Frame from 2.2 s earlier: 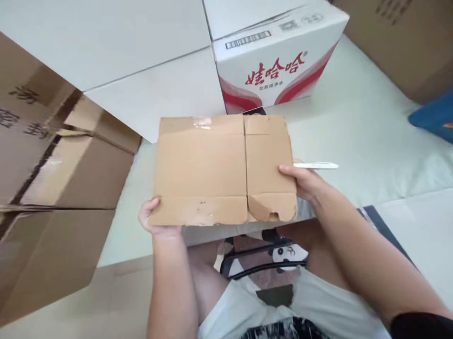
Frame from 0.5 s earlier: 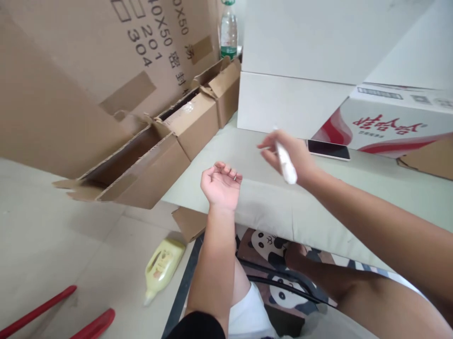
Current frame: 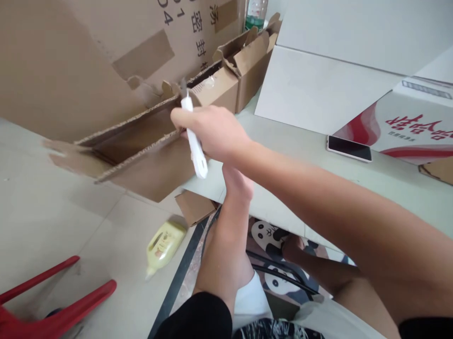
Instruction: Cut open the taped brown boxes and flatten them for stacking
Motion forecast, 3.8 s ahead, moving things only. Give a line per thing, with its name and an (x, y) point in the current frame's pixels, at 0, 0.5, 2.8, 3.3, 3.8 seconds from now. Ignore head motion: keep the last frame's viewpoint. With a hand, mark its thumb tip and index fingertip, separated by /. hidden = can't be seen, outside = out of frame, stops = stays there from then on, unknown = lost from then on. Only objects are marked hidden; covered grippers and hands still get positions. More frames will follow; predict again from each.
taped brown cardboard box: (134, 155) (323, 63) hidden hidden (342, 194)
white utility knife: (193, 135) outside hidden hidden (411, 259)
pale yellow detergent bottle: (165, 246) (165, 246) (168, 250) (97, 209) hidden
left hand: (227, 143)/(239, 148) (255, 158)/(256, 154) (164, 253)/(163, 254) (98, 219)/(109, 217) unknown
right hand: (190, 132)/(186, 136) (397, 79)/(405, 80) unknown

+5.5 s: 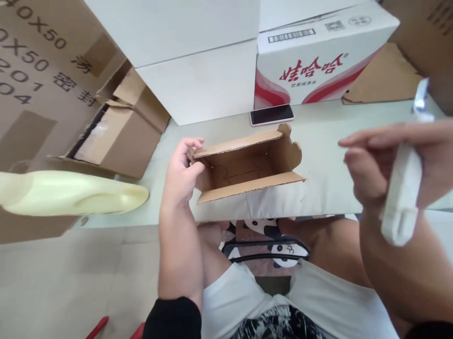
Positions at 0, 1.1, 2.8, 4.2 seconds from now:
taped brown cardboard box: (248, 167) (254, 172) (255, 157) (263, 168)
white utility knife: (406, 174) (321, 137) (309, 154) (326, 160)
right hand: (329, 153)/(347, 161) (293, 136)/(326, 122) (276, 151)/(290, 138) (272, 153)/(281, 162)

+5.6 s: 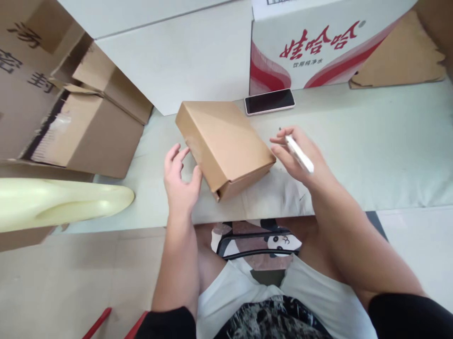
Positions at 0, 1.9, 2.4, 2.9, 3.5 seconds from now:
taped brown cardboard box: (225, 148) (217, 169) (214, 141) (228, 138) (230, 138)
white utility knife: (298, 153) (318, 154) (327, 152) (285, 155) (285, 166)
right hand: (269, 145)/(277, 142) (277, 147)/(291, 137) (293, 135)/(317, 130) (272, 149)/(281, 135) (259, 165)/(278, 148)

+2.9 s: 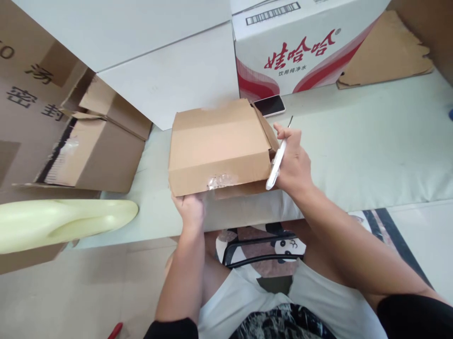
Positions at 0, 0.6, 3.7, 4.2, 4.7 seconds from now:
taped brown cardboard box: (92, 155) (92, 155) (60, 196) (107, 174) (169, 144)
white utility knife: (277, 160) (277, 172) (60, 174) (108, 176) (210, 179)
left hand: (195, 178)/(184, 172) (194, 177)/(187, 171) (124, 199)/(128, 205) (102, 215)/(113, 220) (102, 210)/(118, 207)
right hand: (265, 156)/(271, 142) (252, 173)/(268, 154) (67, 168)/(42, 167) unknown

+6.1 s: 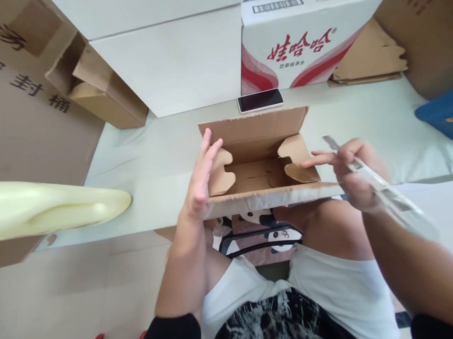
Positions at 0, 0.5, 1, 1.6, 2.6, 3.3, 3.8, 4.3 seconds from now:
taped brown cardboard box: (258, 165) (255, 157) (209, 113) (244, 117) (244, 130) (245, 133) (246, 133) (252, 137)
white utility knife: (379, 186) (320, 159) (305, 151) (327, 141) (307, 151) (312, 152) (307, 151) (318, 148)
left hand: (204, 202)/(227, 145) (229, 178)/(206, 139) (187, 155)/(195, 157) (237, 173)/(226, 158) (219, 168)/(209, 149) (237, 173)/(220, 148) (244, 175)/(223, 147) (259, 177)/(234, 149)
right hand: (333, 183)/(341, 169) (289, 154)/(313, 141) (284, 140)/(291, 136) (308, 113)/(290, 120) (279, 133)/(261, 135) (269, 129)/(272, 132) (268, 136)/(270, 134) (274, 143)/(273, 143)

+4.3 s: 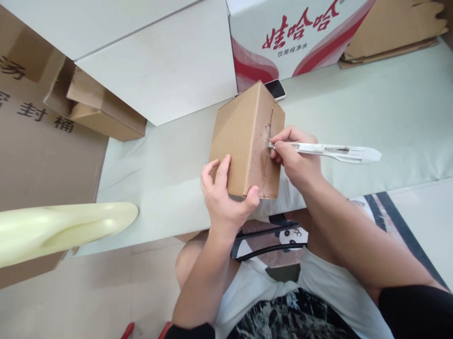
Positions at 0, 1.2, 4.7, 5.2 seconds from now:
taped brown cardboard box: (248, 143) (256, 139) hidden (334, 320)
white utility knife: (326, 151) (342, 151) hidden outside
left hand: (258, 188)/(230, 158) (205, 167)/(224, 160) unknown
right hand: (274, 147)/(274, 148) (313, 124)/(312, 127) unknown

